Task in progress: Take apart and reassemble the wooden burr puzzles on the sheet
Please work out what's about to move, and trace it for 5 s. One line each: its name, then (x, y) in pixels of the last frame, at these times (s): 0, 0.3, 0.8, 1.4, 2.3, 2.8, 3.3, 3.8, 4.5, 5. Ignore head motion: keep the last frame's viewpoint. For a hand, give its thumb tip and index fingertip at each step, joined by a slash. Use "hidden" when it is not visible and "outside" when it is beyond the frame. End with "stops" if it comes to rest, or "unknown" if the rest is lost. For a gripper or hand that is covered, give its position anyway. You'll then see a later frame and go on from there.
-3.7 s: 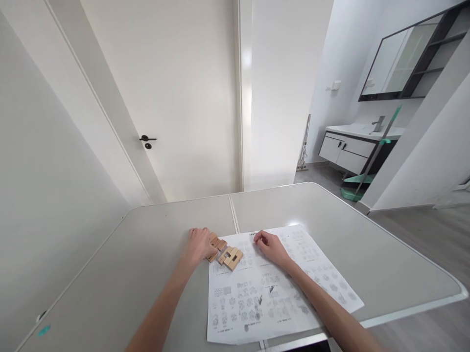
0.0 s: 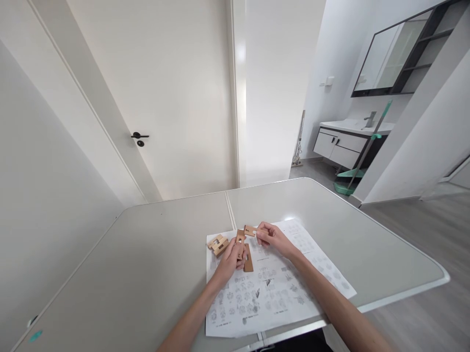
dark wooden cross burr puzzle: (244, 236) (239, 238) (240, 239) (236, 238) (242, 232) (242, 233) (243, 234) (243, 235) (248, 233) (251, 245)
left hand: (243, 241)/(245, 248) (241, 244)/(244, 245) (242, 246)/(237, 228) (234, 241)/(233, 224) (243, 246)/(243, 237) (243, 246)/(246, 236) (243, 248)/(246, 237) (241, 247)/(244, 239) (239, 243)/(238, 236) (245, 243)/(249, 242)
right hand: (257, 232)/(260, 237) (252, 236)/(254, 242) (249, 238)/(250, 243) (250, 237)/(252, 249) (250, 233)/(246, 240) (250, 234)/(247, 241) (250, 234)/(248, 243) (248, 238)/(247, 246) (253, 232)/(256, 243) (252, 242)/(266, 255)

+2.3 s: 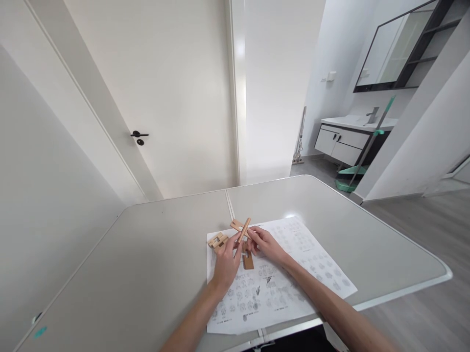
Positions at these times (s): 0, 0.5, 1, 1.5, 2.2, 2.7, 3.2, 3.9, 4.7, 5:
dark wooden cross burr puzzle: (242, 230) (242, 231) (243, 231) (243, 232) (248, 231) (251, 242) (244, 241) (235, 239) stops
right hand: (250, 231)/(246, 238) (250, 231)/(247, 239) (250, 232)/(248, 241) (248, 235)/(247, 244) (253, 230)/(256, 241) (252, 240)/(266, 252) (247, 252)/(246, 242) (251, 256)/(247, 230) (254, 239)/(256, 216) (254, 241)/(255, 214)

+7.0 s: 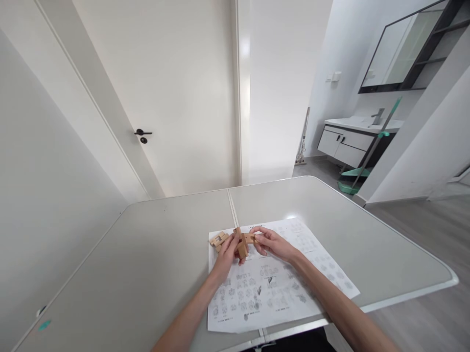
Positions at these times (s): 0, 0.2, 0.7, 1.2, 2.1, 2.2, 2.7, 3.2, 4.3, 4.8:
dark wooden cross burr puzzle: (242, 243) (243, 246) (244, 242) (247, 239) (292, 214) stops
light wooden burr puzzle: (219, 241) (219, 241) (219, 241) (219, 241) (223, 243) (229, 245) (234, 252) (237, 241) (241, 238) (242, 246)
left hand: (239, 235)/(245, 241) (239, 236)/(246, 238) (249, 247)/(242, 227) (248, 243)/(247, 231) (231, 250)/(225, 234) (237, 252)/(229, 234) (236, 270)/(234, 245) (239, 250)/(236, 227) (246, 244)/(237, 225) (250, 250)/(243, 227)
right hand: (256, 236)/(250, 237) (254, 240)/(249, 241) (253, 241)/(249, 238) (255, 234)/(251, 234) (293, 213)/(293, 217) (294, 213)/(294, 216) (248, 251)/(246, 235) (249, 245)/(249, 229) (251, 239)/(246, 233) (248, 251)/(245, 243)

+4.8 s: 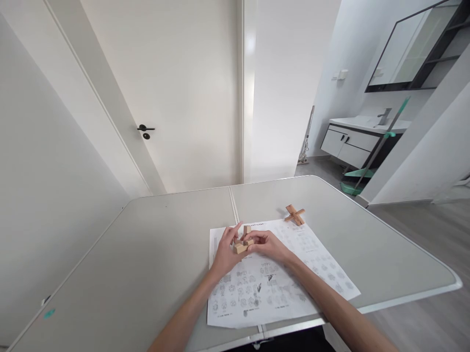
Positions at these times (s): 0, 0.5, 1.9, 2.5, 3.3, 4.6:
light wooden burr puzzle: (243, 242) (249, 230) (247, 241) (248, 245) (249, 246) (236, 230)
left hand: (251, 247)/(243, 224) (238, 231)/(244, 232) (242, 234)/(251, 235) (249, 239)/(257, 239) (250, 242)/(257, 239) (234, 227)/(237, 225)
right hand: (248, 248)/(245, 241) (251, 235)/(251, 230) (251, 239)/(248, 233) (251, 244)/(253, 236) (250, 240)/(250, 236) (247, 250)/(246, 229)

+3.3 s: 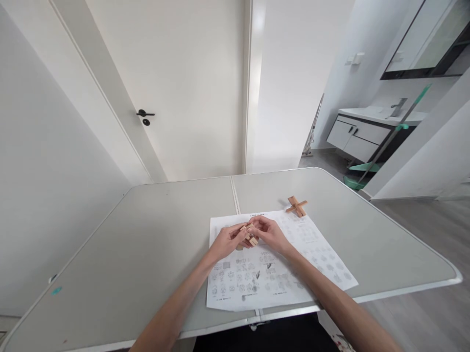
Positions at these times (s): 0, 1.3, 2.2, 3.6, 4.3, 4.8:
light wooden burr puzzle: (248, 235) (235, 219) (239, 223) (240, 223) (241, 227) (243, 227)
left hand: (249, 231)/(256, 228) (233, 216)/(237, 214) (234, 217)/(235, 215) (246, 233)/(240, 214) (246, 237)/(243, 218) (248, 238)/(246, 219)
right hand: (249, 229)/(249, 225) (245, 239)/(245, 218) (251, 226)/(247, 221) (252, 226)/(246, 219) (252, 228)/(245, 223) (251, 230)/(244, 225)

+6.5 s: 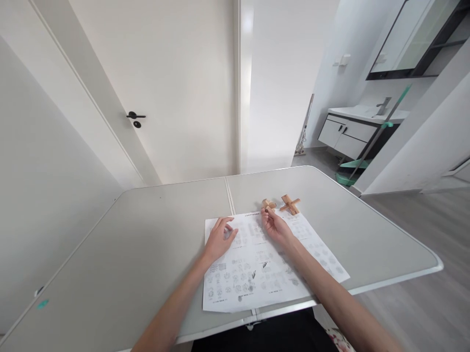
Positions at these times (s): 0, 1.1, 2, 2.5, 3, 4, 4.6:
dark wooden cross burr puzzle: (289, 204) (289, 204) (289, 204) (289, 204) (289, 204) (289, 202) (237, 217)
left hand: (236, 230)/(236, 222) (215, 220)/(212, 217) (210, 218)/(209, 220) (206, 216)/(208, 220) (208, 218)/(207, 216) (209, 218)/(207, 216) (238, 234)/(231, 212)
right hand: (267, 208)/(269, 208) (247, 217)/(249, 224) (247, 217)/(248, 224) (248, 215)/(252, 227) (250, 213)/(253, 226) (288, 198)/(282, 209) (244, 225)/(246, 235)

